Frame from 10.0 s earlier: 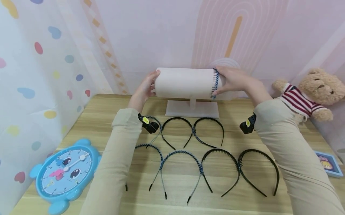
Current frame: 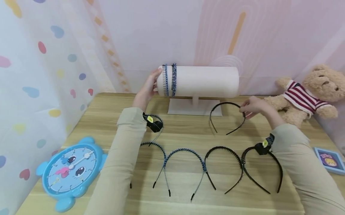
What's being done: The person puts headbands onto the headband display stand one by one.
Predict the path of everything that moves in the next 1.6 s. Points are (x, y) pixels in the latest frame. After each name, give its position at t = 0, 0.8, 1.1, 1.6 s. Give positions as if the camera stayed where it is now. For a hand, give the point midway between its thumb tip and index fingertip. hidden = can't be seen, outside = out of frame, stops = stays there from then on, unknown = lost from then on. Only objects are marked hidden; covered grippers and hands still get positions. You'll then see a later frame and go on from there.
black headband with blue beads: (227, 103) (246, 74) (233, 79) hidden
right hand: (230, 109) (234, 76) (225, 74) unknown

